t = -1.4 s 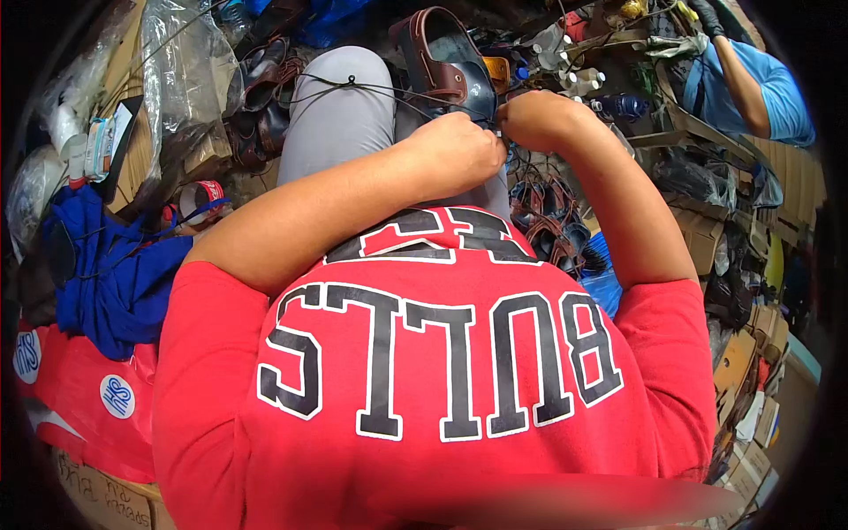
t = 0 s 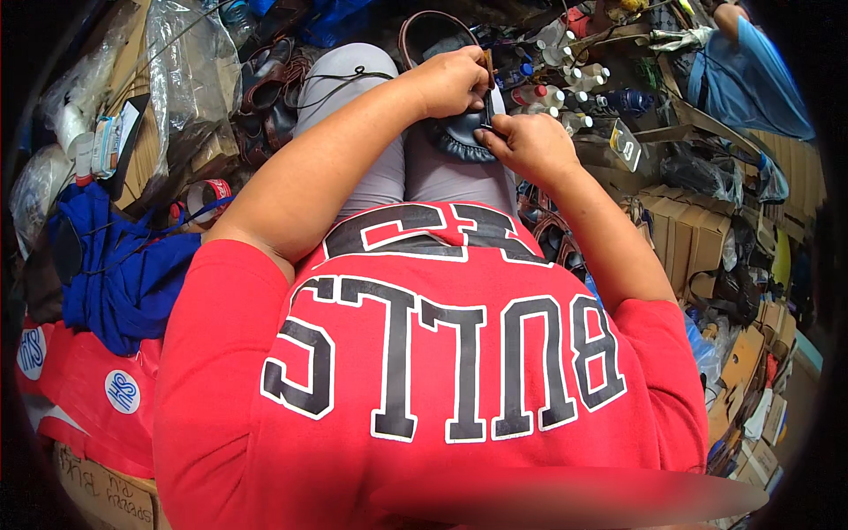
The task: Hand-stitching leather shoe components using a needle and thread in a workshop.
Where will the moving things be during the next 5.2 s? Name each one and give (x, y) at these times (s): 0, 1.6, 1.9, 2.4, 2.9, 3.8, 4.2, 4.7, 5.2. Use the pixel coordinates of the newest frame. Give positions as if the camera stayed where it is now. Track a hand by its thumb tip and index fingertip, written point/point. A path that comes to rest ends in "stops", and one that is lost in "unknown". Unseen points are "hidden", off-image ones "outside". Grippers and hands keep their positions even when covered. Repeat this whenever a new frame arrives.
black and brown leather shoe: (453, 90) (457, 92) (452, 94) (446, 90) (450, 99) (433, 90) (430, 94) (438, 85) (462, 98)
black stitching thread with needles: (347, 77) (347, 77) (347, 77) (347, 77) (347, 77) (347, 77) (347, 77) (347, 77) (543, 135)
small metal hand tool: (486, 117) (495, 113) (488, 116) (464, 132) (549, 97) (505, 17) hidden hidden hidden
left hand: (475, 105)/(474, 95) (470, 106)/(473, 98) (472, 105)/(475, 95) (470, 98)/(477, 87) (466, 90)/(481, 70) (467, 119)/(471, 89) (464, 126)/(463, 100) (469, 114)/(470, 100) (489, 126)/(491, 111)
right hand: (482, 138)/(503, 141) (508, 123)/(510, 125) (487, 140)/(501, 139) (475, 140)/(486, 138) (555, 115)/(550, 94) (504, 19)/(503, 2) (499, 15)/(494, 6) (496, 106)/(497, 95) (595, 107)/(574, 110)

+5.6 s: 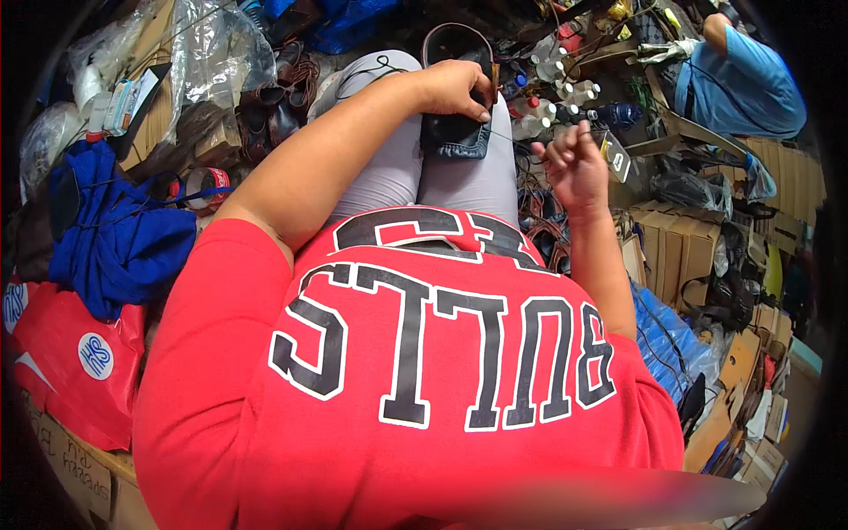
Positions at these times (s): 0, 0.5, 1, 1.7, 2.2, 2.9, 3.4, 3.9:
black stitching thread with needles: (527, 125) (516, 123) (543, 142) (527, 140) (495, 130) (490, 131) (482, 130) (506, 130)
left hand: (481, 119)/(482, 104) (473, 113)/(478, 93) (477, 123)/(481, 108) (476, 123)/(475, 115) (475, 123)/(476, 116) (469, 126)/(482, 121) (465, 114)/(474, 87) (366, 109)/(368, 100)
right hand: (579, 126)/(567, 146) (547, 120)/(542, 115) (675, 197)/(674, 191) (616, 145)/(613, 130) (513, 133)/(505, 123) (509, 141)/(493, 130) (492, 137)/(483, 128) (639, 159)/(625, 143)

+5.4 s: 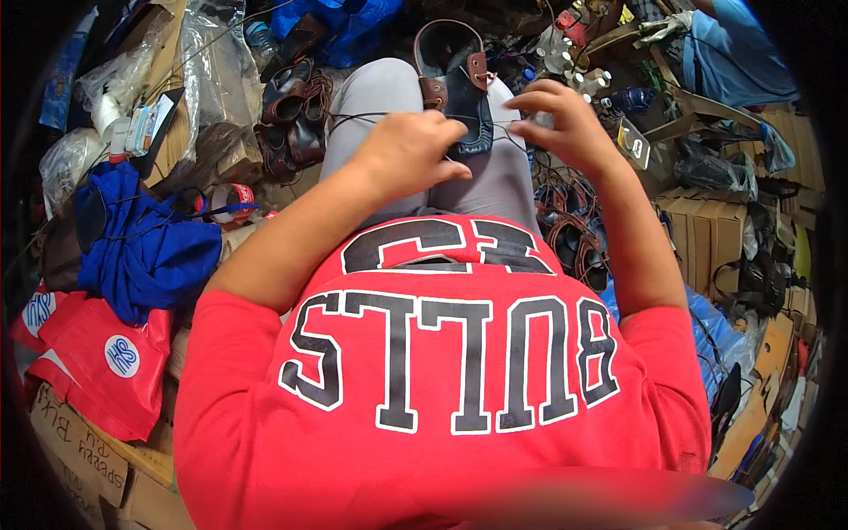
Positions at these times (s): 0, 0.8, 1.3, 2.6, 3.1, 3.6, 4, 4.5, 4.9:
black stitching thread with needles: (504, 130) (512, 130) (507, 131) (476, 125) (481, 118) (481, 118) (487, 117) (486, 118) (485, 126)
left hand: (457, 168)/(456, 132) (468, 96)/(467, 63) (482, 105)/(487, 90) (434, 119)/(450, 110) (446, 114)/(459, 110) (446, 116)/(460, 112) (461, 120)/(473, 114) (467, 123)/(467, 111) (473, 131)/(470, 120)
right hand: (524, 124)/(521, 108) (527, 125)/(513, 113) (519, 121)/(508, 114) (511, 143)/(497, 125) (524, 126)/(499, 117) (517, 125)/(496, 116) (513, 130)/(496, 116) (500, 124)/(491, 108) (492, 131)/(499, 127)

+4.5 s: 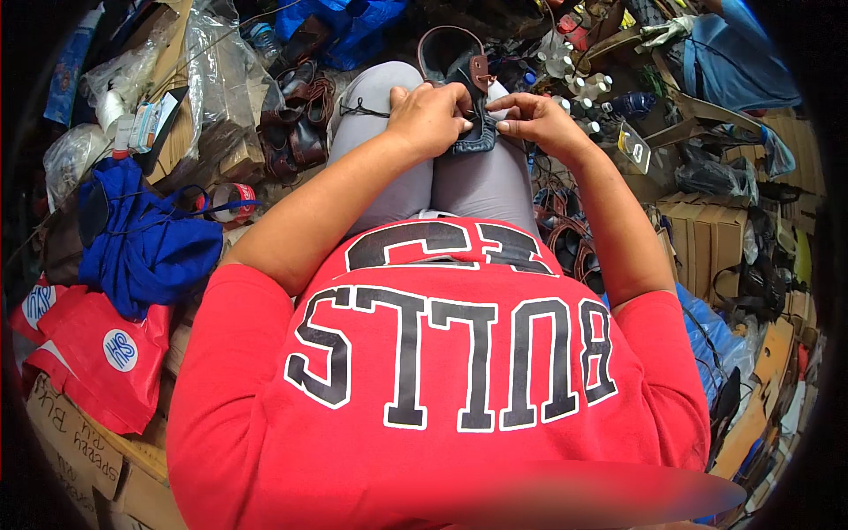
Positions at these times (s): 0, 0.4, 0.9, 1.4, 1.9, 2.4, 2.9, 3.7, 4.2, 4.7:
black stitching thread with needles: (482, 119) (482, 127) (499, 127) (499, 129) (481, 124) (504, 135) (464, 121) (493, 127) (486, 130) (484, 128)
left hand: (464, 124)/(463, 113) (469, 132)/(467, 122) (456, 123)/(456, 121) (456, 119)/(460, 122) (397, 124)/(407, 121) (473, 148)/(480, 147) (88, 142)/(86, 133) (477, 120)/(480, 109) (465, 128)/(478, 123) (472, 117)/(479, 91)
right hand: (497, 125)/(488, 110) (488, 132)/(496, 128) (522, 146)/(523, 137) (523, 108)/(524, 101) (535, 133)/(532, 129) (532, 93)/(521, 102) (638, 210)/(637, 203) (504, 133)/(498, 125) (509, 136)/(493, 133) (492, 131)/(487, 123)

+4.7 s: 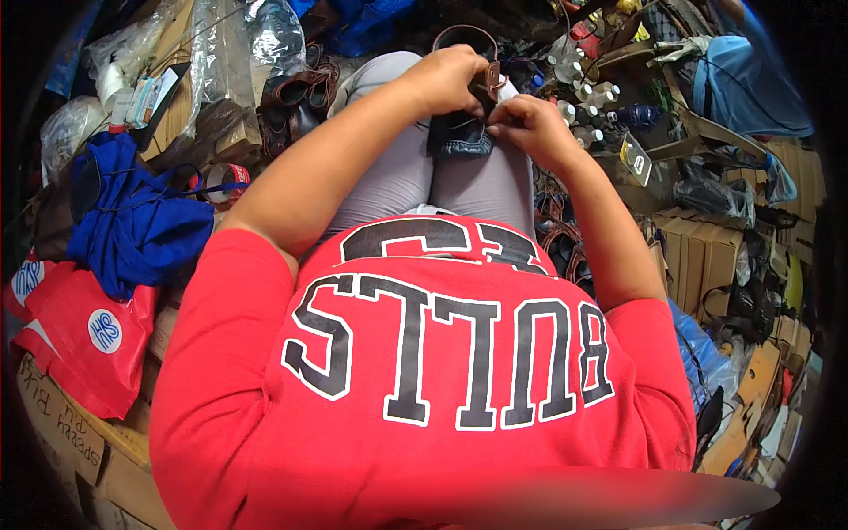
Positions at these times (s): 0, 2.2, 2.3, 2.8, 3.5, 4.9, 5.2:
black stitching thread with needles: (488, 126) (513, 132) (512, 133) (504, 132) (500, 124) (480, 122) (483, 122)
left hand: (476, 114)/(485, 88) (458, 171)/(457, 142) (461, 124)/(462, 104) (476, 104)/(482, 76) (484, 117)/(493, 102) (445, 117)/(460, 114) (450, 116)/(462, 114)
right hand: (495, 130)/(491, 121) (540, 138)/(545, 143) (536, 137)/(530, 127) (519, 134)/(507, 124) (507, 130)/(503, 123) stops

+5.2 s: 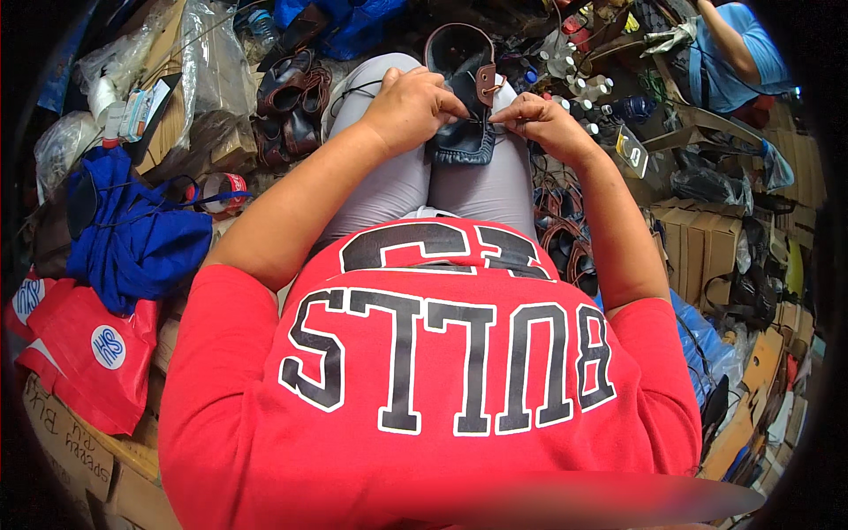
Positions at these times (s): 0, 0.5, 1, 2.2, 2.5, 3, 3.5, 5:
black stitching thread with needles: (480, 122) (483, 120) (482, 126) (477, 122) (471, 118) (468, 115) (506, 132) (481, 108)
left hand: (447, 117)/(459, 115) (452, 127)/(462, 115) (462, 125)/(455, 120) (430, 123)/(435, 121) (373, 94)/(374, 88) (132, 104)/(136, 85) (459, 109)/(456, 60) (461, 114)/(470, 101)
right hand: (511, 130)/(493, 121) (500, 134)/(489, 118) (493, 129)/(498, 127) (515, 126)/(515, 123) (590, 92)/(582, 93) (611, 175)/(608, 166) (534, 130)/(528, 121) (494, 126)/(484, 120)

